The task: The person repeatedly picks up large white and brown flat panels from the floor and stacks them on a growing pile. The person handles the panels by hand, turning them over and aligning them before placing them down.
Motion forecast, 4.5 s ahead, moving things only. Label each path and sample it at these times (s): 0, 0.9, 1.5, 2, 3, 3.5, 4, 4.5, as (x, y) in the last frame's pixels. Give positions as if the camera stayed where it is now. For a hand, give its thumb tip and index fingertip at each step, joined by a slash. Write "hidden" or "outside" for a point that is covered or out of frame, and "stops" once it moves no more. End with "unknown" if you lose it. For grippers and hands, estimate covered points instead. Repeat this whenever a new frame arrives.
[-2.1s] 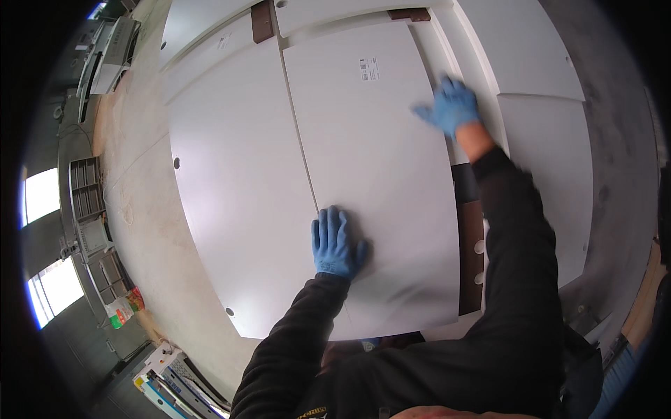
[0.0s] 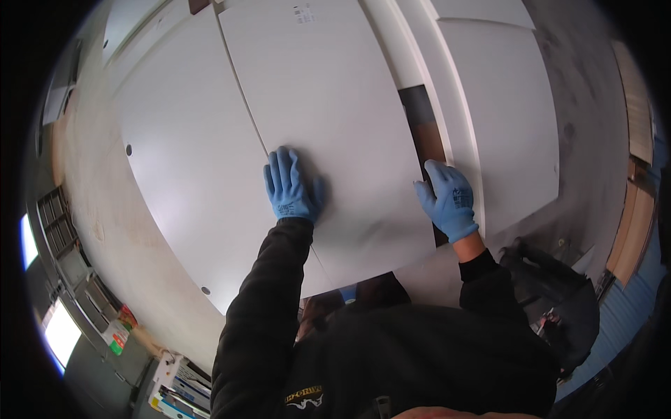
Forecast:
left hand: (318, 179)/(293, 150) (342, 279)/(339, 247) (342, 282)/(337, 252) (342, 285)/(337, 251) (340, 297)/(345, 268) (319, 321)/(339, 310) (336, 343)/(356, 340) (337, 411)/(351, 416)
right hand: (417, 183)/(427, 163) (374, 292)/(394, 282) (400, 230)/(437, 237) (399, 228)/(435, 236) (340, 329)/(357, 315) (323, 358)/(334, 353) (314, 396)/(320, 394) outside

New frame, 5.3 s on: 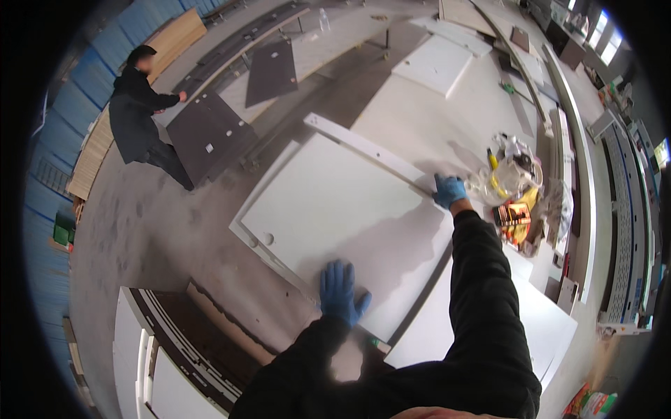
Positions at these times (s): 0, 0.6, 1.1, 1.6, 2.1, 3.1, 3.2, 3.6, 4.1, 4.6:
long narrow white strip: (377, 154) (380, 149) (268, 132) (139, 310) (148, 374) (147, 374) (147, 377) (152, 379) (154, 373) (154, 373)
left hand: (367, 295)/(351, 265) (369, 293)/(351, 265) (302, 315)/(280, 292) (192, 375)/(184, 382) (198, 379)/(193, 392) unknown
right hand: (434, 194)/(437, 176) (433, 179)/(433, 159) (351, 208)/(350, 186) (175, 314)/(166, 304) (158, 353)/(153, 351) (159, 358)/(155, 360) (159, 366)/(154, 366) (163, 373)/(155, 369) (167, 373)/(160, 370) (181, 340)/(176, 332)

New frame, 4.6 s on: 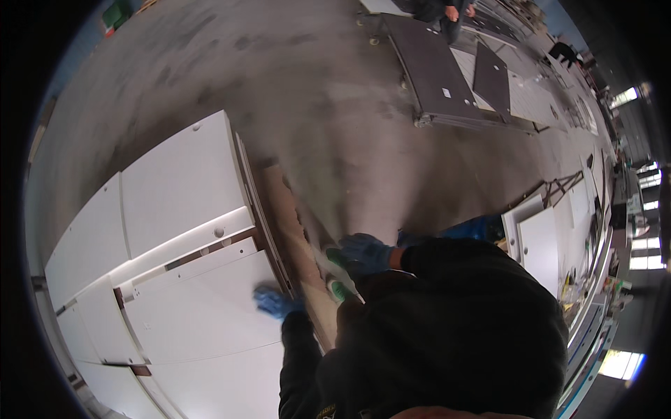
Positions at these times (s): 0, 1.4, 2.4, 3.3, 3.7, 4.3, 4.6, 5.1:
left hand: (299, 289)/(268, 285) (261, 242)/(244, 246) (264, 244)/(248, 238) (336, 280)/(323, 272) (423, 335)/(414, 330) (381, 392)/(373, 389) (378, 406)/(370, 404) (442, 364)/(436, 359)
right hand: (348, 269)/(340, 253) (392, 291)/(394, 292) (404, 312)/(406, 307) (427, 326)/(427, 324) (459, 350)/(459, 343) (447, 362)/(446, 354) (449, 374)/(447, 364) (488, 386)/(488, 378)

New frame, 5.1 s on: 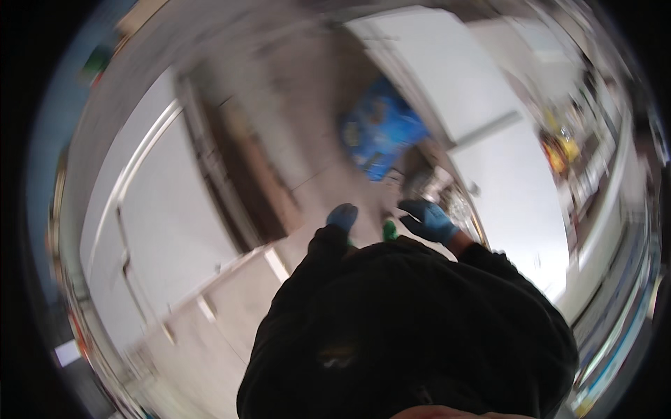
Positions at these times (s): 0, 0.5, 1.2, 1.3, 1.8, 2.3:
white panel with two hinge holes: (514, 194) (514, 197) (503, 190) (500, 189) (490, 186) (401, 163)
left hand: (358, 210)/(355, 207) (449, 198)/(445, 205) (448, 172)/(451, 183) (435, 162)/(447, 171) (436, 172)/(438, 176) (350, 185)/(347, 198)
right hand: (406, 222)/(402, 207) (550, 211)/(559, 210) (542, 209)/(544, 220) (538, 206)/(539, 216) (552, 205)/(548, 215) (488, 120)/(491, 126)

